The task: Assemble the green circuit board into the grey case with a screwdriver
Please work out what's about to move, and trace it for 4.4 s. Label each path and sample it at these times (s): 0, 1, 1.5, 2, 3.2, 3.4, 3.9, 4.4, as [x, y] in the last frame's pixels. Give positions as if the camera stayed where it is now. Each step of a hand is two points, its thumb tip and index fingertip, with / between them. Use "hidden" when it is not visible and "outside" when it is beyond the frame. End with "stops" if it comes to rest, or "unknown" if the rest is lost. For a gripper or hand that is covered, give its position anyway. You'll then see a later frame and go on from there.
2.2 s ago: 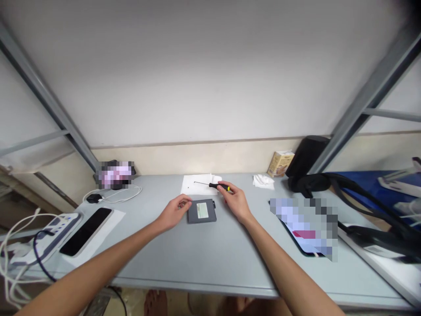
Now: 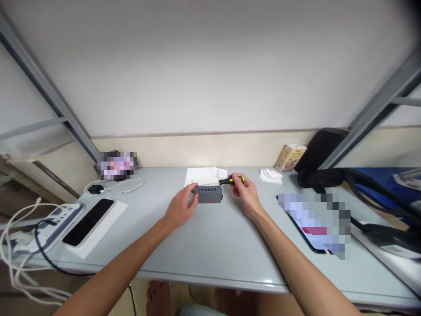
black and yellow screwdriver: [225, 182] [230, 179] [227, 179] [227, 179] [210, 183] stops
right hand: [233, 173]/[228, 179] [240, 170]/[236, 176] [236, 171]/[233, 178] [236, 171]/[233, 178] [219, 183]/[214, 181] stops

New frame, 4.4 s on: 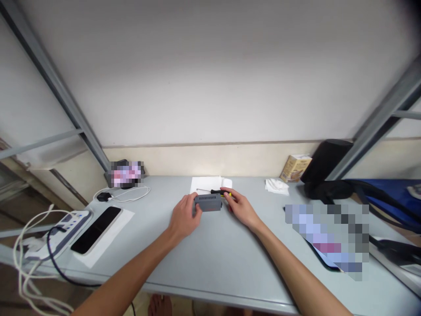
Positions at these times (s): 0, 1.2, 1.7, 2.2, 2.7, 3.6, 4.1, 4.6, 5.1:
black and yellow screwdriver: [215, 191] [241, 191] [241, 191] [243, 191] [248, 189] [244, 186] [246, 197] [222, 207] [221, 206]
left hand: [195, 205]/[199, 196] [195, 205]/[201, 196] [207, 205]/[213, 193] [210, 202]/[219, 196] [210, 201]/[219, 196] [202, 201]/[205, 194] [201, 198]/[206, 201] [197, 200]/[205, 202] [196, 201]/[205, 202]
right hand: [224, 193]/[220, 190] [253, 185]/[247, 185] [253, 186]/[246, 186] [255, 187]/[250, 186] [260, 186]/[255, 185] [255, 179]/[251, 183] [255, 179]/[251, 189] [226, 194]/[225, 199] [226, 194]/[225, 198]

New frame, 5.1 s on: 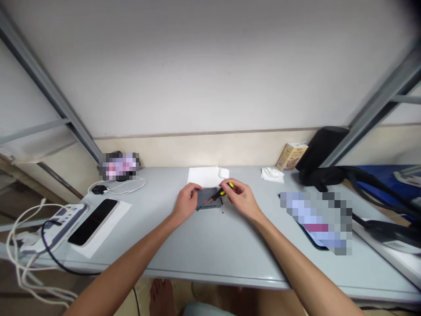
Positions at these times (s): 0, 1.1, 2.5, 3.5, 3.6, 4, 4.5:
black and yellow screwdriver: [218, 195] [238, 191] [237, 182] stops
left hand: [193, 191]/[202, 192] [196, 192]/[204, 197] [204, 189]/[206, 191] [193, 189]/[195, 192] [193, 189]/[195, 192] [194, 192]/[196, 196] [195, 176]/[196, 180]
right hand: [222, 183]/[222, 187] [243, 172]/[242, 182] [249, 167]/[244, 176] stops

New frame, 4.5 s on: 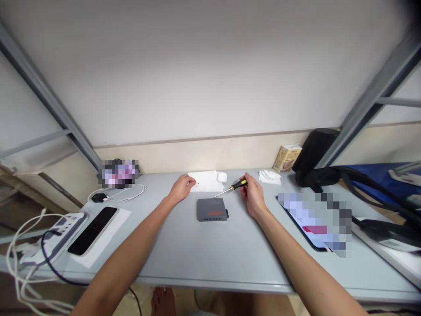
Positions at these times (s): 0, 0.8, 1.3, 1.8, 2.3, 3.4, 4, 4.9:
black and yellow screwdriver: [235, 186] [232, 191] [224, 198] [224, 198] [223, 198] [226, 191] [229, 188] [230, 189]
grey case cover with red lettering: [212, 209] [200, 209] [197, 211] [196, 211] [196, 211] [200, 213] [202, 215] [199, 216]
left hand: [194, 182]/[195, 185] [197, 199]/[202, 193] [193, 195]/[200, 199] [193, 196]/[199, 200] [193, 196]/[199, 200] [207, 210]/[209, 209] [206, 202]/[208, 205] [194, 181]/[195, 183]
right hand: [244, 172]/[241, 180] [241, 173]/[238, 183] [227, 180]/[225, 190] [226, 181]/[225, 191] [227, 180]/[226, 191] [234, 175]/[231, 184] [239, 174]/[235, 182] [241, 173]/[237, 182]

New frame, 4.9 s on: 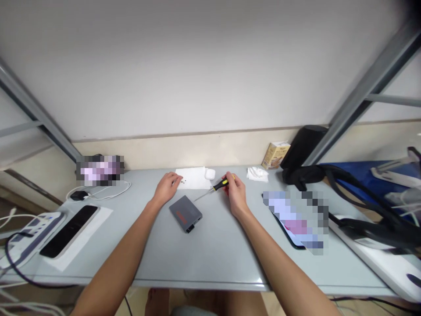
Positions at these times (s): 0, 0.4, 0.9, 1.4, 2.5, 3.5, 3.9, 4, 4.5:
black and yellow screwdriver: [216, 187] [222, 200] [222, 206] [226, 216] [208, 204] [216, 188] [208, 188] [207, 189] [202, 192]
grey case cover with red lettering: [185, 213] [187, 212] [197, 205] [199, 206] [203, 207] [231, 203] stops
left hand: [181, 178]/[184, 180] [182, 209]/[190, 193] [194, 219]/[196, 195] [190, 216]/[199, 198] [200, 221]/[203, 200] [185, 204]/[192, 196] [185, 203]/[189, 200] stops
right hand: [228, 171]/[224, 180] [222, 178]/[224, 189] [214, 184]/[218, 195] [208, 196]/[214, 205] [212, 178]/[209, 188] [223, 173]/[221, 181] [215, 180]/[214, 183] [212, 182]/[212, 185] [205, 188]/[205, 186]

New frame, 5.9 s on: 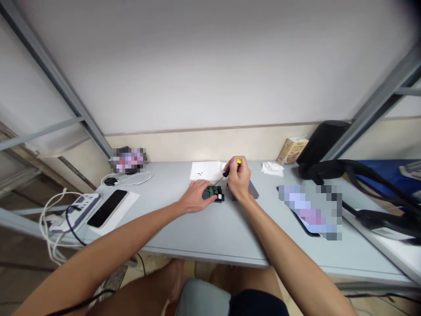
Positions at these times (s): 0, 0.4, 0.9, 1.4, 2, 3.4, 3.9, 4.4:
left hand: [215, 196]/[214, 188] [215, 195]/[214, 183] [211, 189]/[212, 177] [207, 183]/[208, 174] [194, 172]/[198, 171] [112, 250]/[109, 276] unknown

